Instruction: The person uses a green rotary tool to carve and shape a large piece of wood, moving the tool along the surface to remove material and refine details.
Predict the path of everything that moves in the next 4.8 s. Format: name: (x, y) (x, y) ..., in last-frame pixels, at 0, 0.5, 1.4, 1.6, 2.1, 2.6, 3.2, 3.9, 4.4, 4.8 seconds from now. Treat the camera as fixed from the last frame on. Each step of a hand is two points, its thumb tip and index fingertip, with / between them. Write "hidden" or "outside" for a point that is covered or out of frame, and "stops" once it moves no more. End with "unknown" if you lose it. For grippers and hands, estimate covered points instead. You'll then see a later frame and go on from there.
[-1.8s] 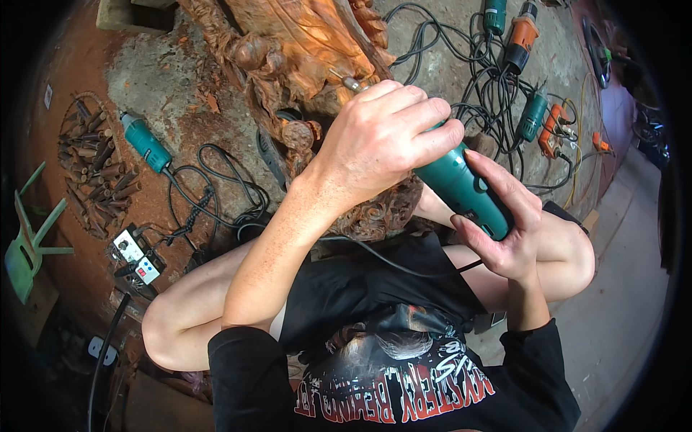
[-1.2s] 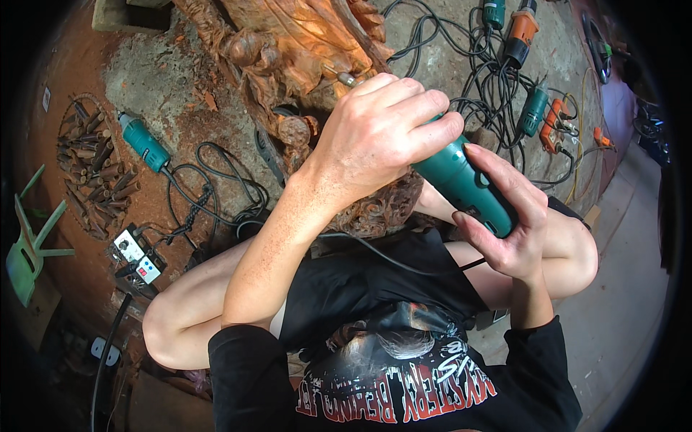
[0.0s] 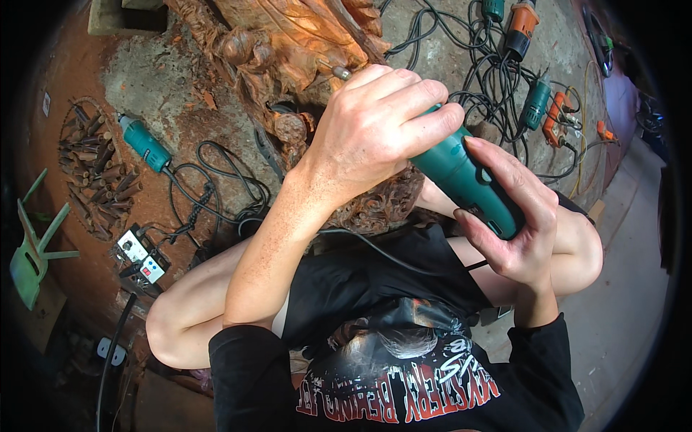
left hand: (429, 133)/(449, 112) (428, 138)/(452, 117) (430, 137)/(451, 115) (428, 138)/(449, 115) (430, 141)/(453, 121) (429, 145)/(452, 123) (429, 151)/(451, 127) (426, 146)/(446, 120) stops
right hand: (469, 213)/(469, 143) (466, 218)/(469, 148) (466, 216)/(469, 145) (467, 216)/(470, 144) (465, 218)/(471, 151) (463, 219)/(470, 153) (464, 223)/(470, 157) (462, 218)/(466, 151) stops

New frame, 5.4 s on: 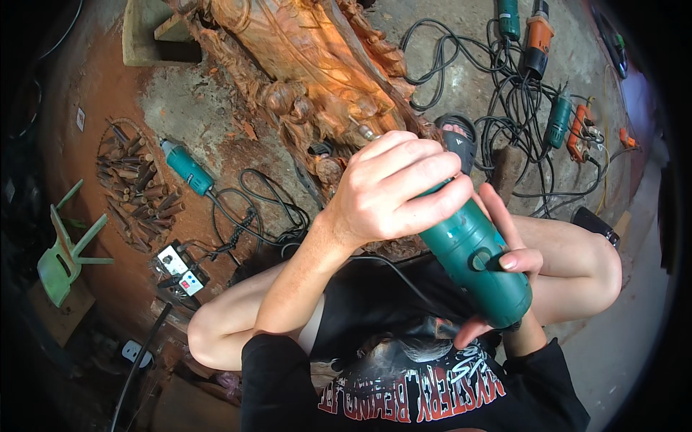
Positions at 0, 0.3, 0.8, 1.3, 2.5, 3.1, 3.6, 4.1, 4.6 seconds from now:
green rotary carving tool: (452, 229) (453, 220) (451, 214) (453, 210) (459, 206) (438, 214) (430, 231) (442, 260) (476, 273)
left hand: (448, 194)/(464, 180) (446, 189)/(461, 168) (446, 187)/(457, 163) (449, 186)/(458, 161) (456, 177)/(462, 155) (436, 186)/(453, 163) (417, 174)/(428, 177) (428, 207)/(435, 199) (463, 242)/(492, 230)
right hand: (452, 329)/(500, 266) (455, 294)/(492, 256) (448, 287)/(493, 250) (451, 278)/(498, 245) (453, 287)/(502, 237) (447, 285)/(475, 242) (478, 269)/(474, 234) (483, 319)/(493, 275) (511, 350)/(520, 292)

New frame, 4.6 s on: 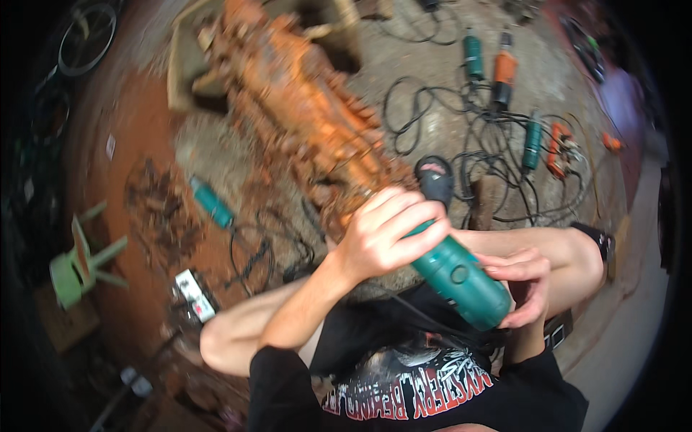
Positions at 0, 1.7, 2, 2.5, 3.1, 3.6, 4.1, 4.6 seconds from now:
green rotary carving tool: (438, 262) (413, 217) (412, 213) (413, 214) (411, 210) (410, 207) (412, 210) (428, 237)
left hand: (425, 241)/(442, 224) (408, 202)/(406, 179) (409, 198)/(406, 176) (407, 199)/(406, 178) (405, 194)/(404, 174) (403, 193)/(404, 173) (405, 197)/(405, 175) (425, 218)/(432, 202)
right hand: (491, 335)/(482, 275) (422, 271)/(440, 215) (420, 272)/(439, 213) (423, 274)/(441, 213) (424, 265)/(437, 203) (422, 259)/(437, 181) (423, 270)/(439, 210) (424, 311)/(448, 257)

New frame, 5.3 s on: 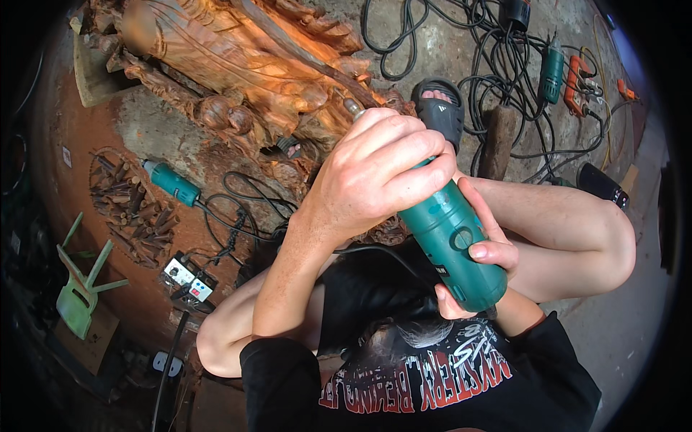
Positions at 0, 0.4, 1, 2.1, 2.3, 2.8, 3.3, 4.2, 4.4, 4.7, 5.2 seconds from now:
green rotary carving tool: (432, 211) (434, 209) (435, 209) (435, 212) (436, 213) (434, 213) (434, 213) (433, 220) (443, 227) (456, 206) (450, 190)
left hand: (432, 185)/(440, 163) (429, 184)/(440, 160) (431, 183)/(439, 160) (430, 184)/(438, 161) (431, 184)/(439, 162) (430, 184)/(436, 161) (433, 183)/(439, 160) (432, 187)/(435, 163) (435, 192)/(445, 169) (439, 177)/(459, 154) (427, 166)/(443, 139)
right hand: (428, 291)/(461, 251) (428, 294)/(467, 258) (430, 294)/(464, 256) (436, 293)/(465, 253) (432, 293)/(462, 255) (444, 299)/(478, 252) (480, 307)/(508, 230) (481, 304)/(447, 194) (481, 292)/(449, 193) (484, 283)/(511, 250) (484, 256)/(516, 197)

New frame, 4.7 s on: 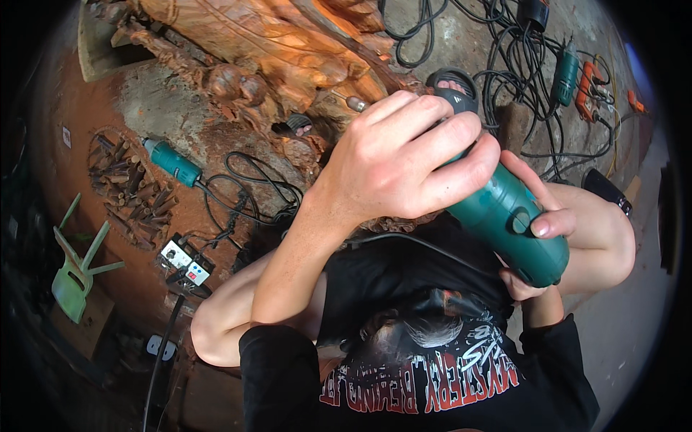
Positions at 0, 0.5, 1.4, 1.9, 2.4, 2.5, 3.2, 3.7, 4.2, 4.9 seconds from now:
green rotary carving tool: (476, 197) (471, 180) (510, 176) (493, 138) (497, 141) (496, 137) (494, 135) (493, 128) (496, 125) (496, 159)
left hand: (459, 166)/(482, 143) (447, 153)/(467, 126) (490, 146)/(507, 133) (461, 122)/(496, 90) (475, 117)/(497, 93) (475, 115)/(497, 95) (477, 108)/(497, 93) (474, 101)/(497, 87) (475, 101)/(495, 87) (465, 130)/(468, 94)
right hand: (497, 279)/(529, 245) (499, 250)/(538, 191) (548, 307)/(587, 199) (563, 257)/(572, 144) (565, 257)/(575, 143) (568, 256)/(576, 141) (570, 256)/(575, 130) (573, 226)/(572, 110) (573, 211)/(566, 92) (525, 260)/(539, 130)

